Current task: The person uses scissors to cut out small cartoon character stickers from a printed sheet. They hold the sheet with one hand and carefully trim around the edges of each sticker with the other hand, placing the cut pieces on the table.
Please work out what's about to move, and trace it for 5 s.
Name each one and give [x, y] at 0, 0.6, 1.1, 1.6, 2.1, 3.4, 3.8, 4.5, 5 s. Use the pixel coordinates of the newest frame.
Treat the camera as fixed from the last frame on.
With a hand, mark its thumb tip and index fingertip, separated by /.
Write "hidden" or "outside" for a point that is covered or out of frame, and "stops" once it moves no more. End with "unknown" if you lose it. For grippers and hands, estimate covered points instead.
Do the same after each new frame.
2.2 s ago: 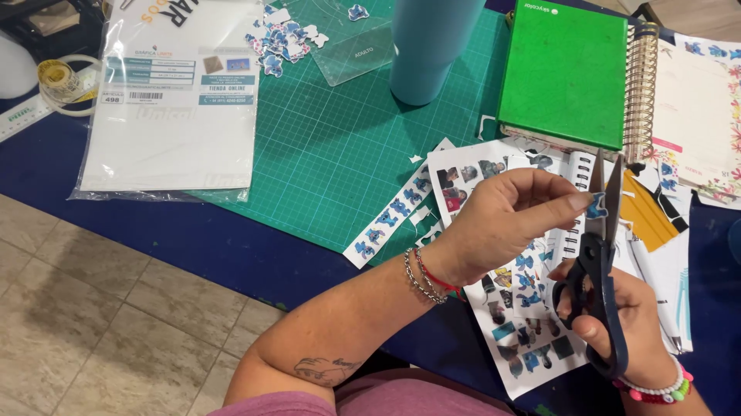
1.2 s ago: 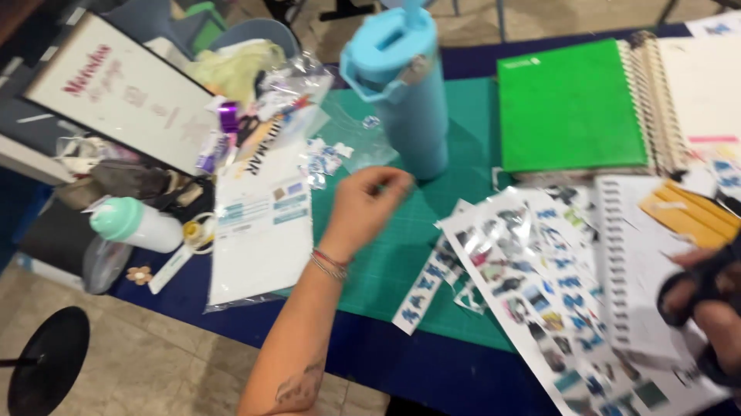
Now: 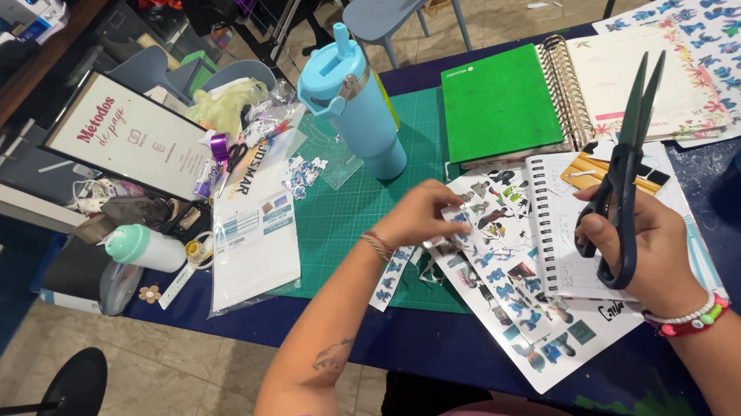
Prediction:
large dark-handled scissors: [623, 173] [600, 185] [641, 235] outside [682, 214] [458, 290] [462, 294] [461, 296] [493, 271]
strip of blue cartoon stickers: [496, 277] [435, 179] [442, 215] [442, 215] [442, 215] [464, 229] [465, 238] stops
open spiral notebook with lined pages: [602, 225] [602, 225] [602, 225] [644, 223] [617, 248] [577, 239] stops
left hand: [470, 232]/[463, 206] [380, 178]/[381, 167] [516, 298]/[521, 260] [584, 323]/[581, 268] [452, 256]/[471, 251] [411, 234]/[420, 227] [414, 254]/[422, 245] [414, 255]/[421, 246] [397, 247]/[406, 235]
right hand: [585, 217]/[580, 198] [557, 248]/[566, 196] [630, 284]/[661, 231] [704, 266]/[729, 229] [646, 260]/[687, 216] [466, 324]/[442, 324] [469, 334]/[448, 334] [469, 335]/[452, 343] [497, 311]/[477, 311]

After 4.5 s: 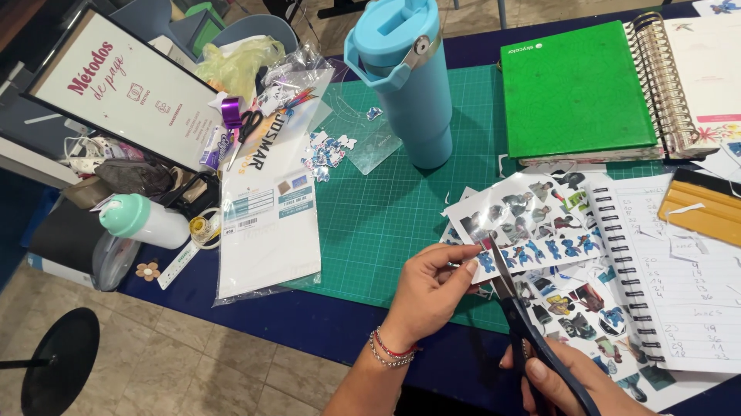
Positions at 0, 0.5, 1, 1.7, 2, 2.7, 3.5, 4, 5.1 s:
large dark-handled scissors: [518, 314] [561, 289] [532, 313] [520, 328] [578, 317] [575, 294] [585, 298] [588, 304] [585, 318]
strip of blue cartoon stickers: [537, 252] [538, 251] [541, 252] [479, 198] [522, 140] [537, 190] [529, 199] [535, 215] [542, 256]
left hand: [474, 265]/[481, 254] [449, 251]/[459, 238] [486, 274]/[485, 256] [431, 235]/[441, 217] [464, 224]/[474, 200] [496, 272]/[500, 228] [486, 280]/[492, 236] [478, 288]/[494, 246] [472, 304]/[496, 270]
right hand: [529, 363]/[502, 365] [568, 340]/[533, 331] [558, 379]/[519, 358] [550, 361]/[538, 360] [581, 360]/[554, 318] [610, 359]/[566, 315] [620, 357]/[589, 330] [622, 364]/[596, 344] [622, 374]/[603, 356]

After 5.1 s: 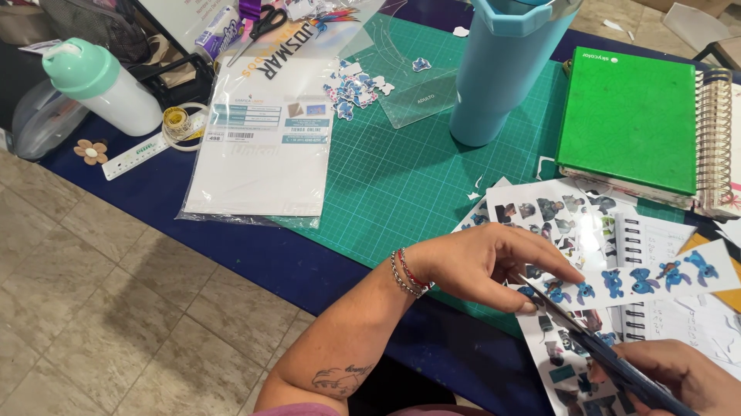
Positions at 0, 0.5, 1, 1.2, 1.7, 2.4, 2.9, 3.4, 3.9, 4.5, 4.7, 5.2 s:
large dark-handled scissors: [591, 343] [591, 326] [588, 315] [676, 315] [650, 282] [643, 287] [630, 294] [640, 292] [640, 298] [638, 308] [636, 311] [629, 310]
small blue cartoon sticker: hidden hidden hidden [534, 263] [631, 229] [623, 227] [632, 219] [647, 237] [644, 238] [645, 243] [640, 241] [637, 241]
strip of blue cartoon stickers: [634, 282] [627, 242] [611, 203] [585, 279] stops
left hand: [530, 309]/[576, 281] [540, 293]/[576, 255] [543, 276]/[571, 227] [533, 282]/[566, 242] [633, 239]/[644, 209] [618, 223]/[630, 210] [624, 222]/[624, 211] [639, 241]/[626, 233] [635, 242]/[623, 234] [635, 248]/[629, 237] [631, 244]/[626, 233] [628, 241]/[626, 231]
right hand: [620, 405]/[593, 382] [626, 389]/[587, 377] [617, 388]/[588, 365] [718, 396]/[652, 344] [641, 337]/[604, 298] [623, 339]/[599, 294] [612, 355]/[589, 292] [632, 356]/[593, 295] [629, 358]/[596, 299] [628, 359]/[599, 319] [626, 360]/[598, 326] [621, 364]/[595, 327]

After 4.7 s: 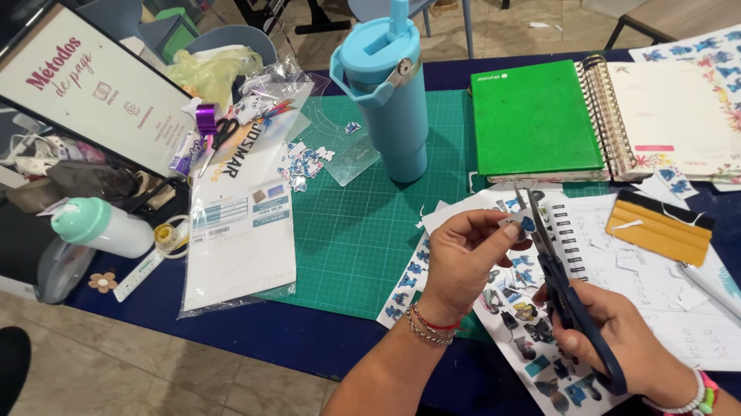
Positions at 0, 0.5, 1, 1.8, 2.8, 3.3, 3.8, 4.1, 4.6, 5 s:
left hand: [514, 229]/[511, 220] [511, 227]/[510, 219] [513, 233]/[513, 222] [515, 237]/[495, 209] [510, 232]/[506, 214] [512, 233]/[506, 210] [516, 238]/[500, 218] [519, 240]/[512, 221] [526, 242]/[510, 229] [521, 240]/[507, 229]
right hand: [557, 330]/[538, 306] [558, 335]/[539, 307] [562, 338]/[538, 309] [562, 336]/[541, 311] [564, 343]/[533, 304] [562, 344]/[534, 308] [564, 346]/[532, 305] [565, 345]/[533, 306] [563, 338]/[535, 298] [560, 337]/[534, 298]

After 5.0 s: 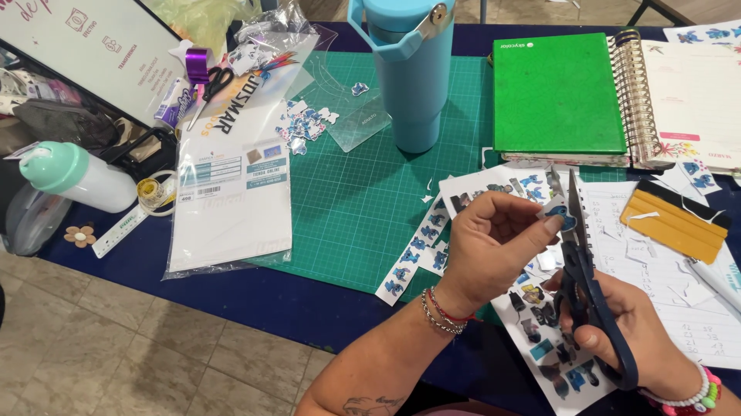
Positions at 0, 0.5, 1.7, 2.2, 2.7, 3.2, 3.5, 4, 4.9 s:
small blue cartoon sticker: [559, 216] [557, 220] [546, 210] [539, 197] [536, 199] [541, 206] [549, 214] [552, 219] [546, 210]
left hand: [556, 226]/[540, 213] [553, 228]/[542, 212] [553, 225]/[533, 194] [536, 215]/[526, 194] [530, 212]/[528, 195] [535, 218]/[533, 199] [541, 223]/[540, 207] [543, 227]/[543, 213] [534, 218]/[533, 200]

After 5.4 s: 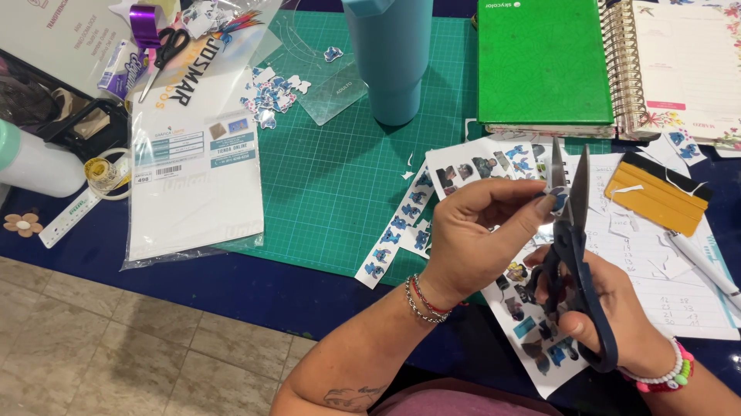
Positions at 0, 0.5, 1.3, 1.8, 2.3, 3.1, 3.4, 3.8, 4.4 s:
large dark-handled scissors: [568, 243] [561, 249] [571, 245] [573, 244] [568, 245] [557, 221] [607, 214] [662, 197] [707, 189]
small blue cartoon sticker: [558, 201] [540, 196] [554, 205] [564, 205] [548, 199] [291, 85] hidden hidden hidden
strip of blue cartoon stickers: [527, 173] [527, 173] [527, 173] [527, 173] [527, 173] [527, 173] [527, 173] [527, 173] [585, 209]
left hand: [549, 207]/[541, 189] [531, 194]/[525, 181] [545, 206]/[539, 193] [551, 211]/[541, 202] [536, 196]/[533, 183] [282, 88]/[282, 79] [316, 75]/[314, 60] [538, 248]/[513, 211] [530, 236]/[521, 207]
right hand: [570, 321]/[538, 267] [565, 323]/[532, 268] [573, 323]/[539, 266] [574, 323]/[543, 268] [570, 320]/[537, 268] [540, 285]/[523, 251] [581, 272]/[564, 235] [627, 235]/[601, 224] [663, 231]/[628, 249]

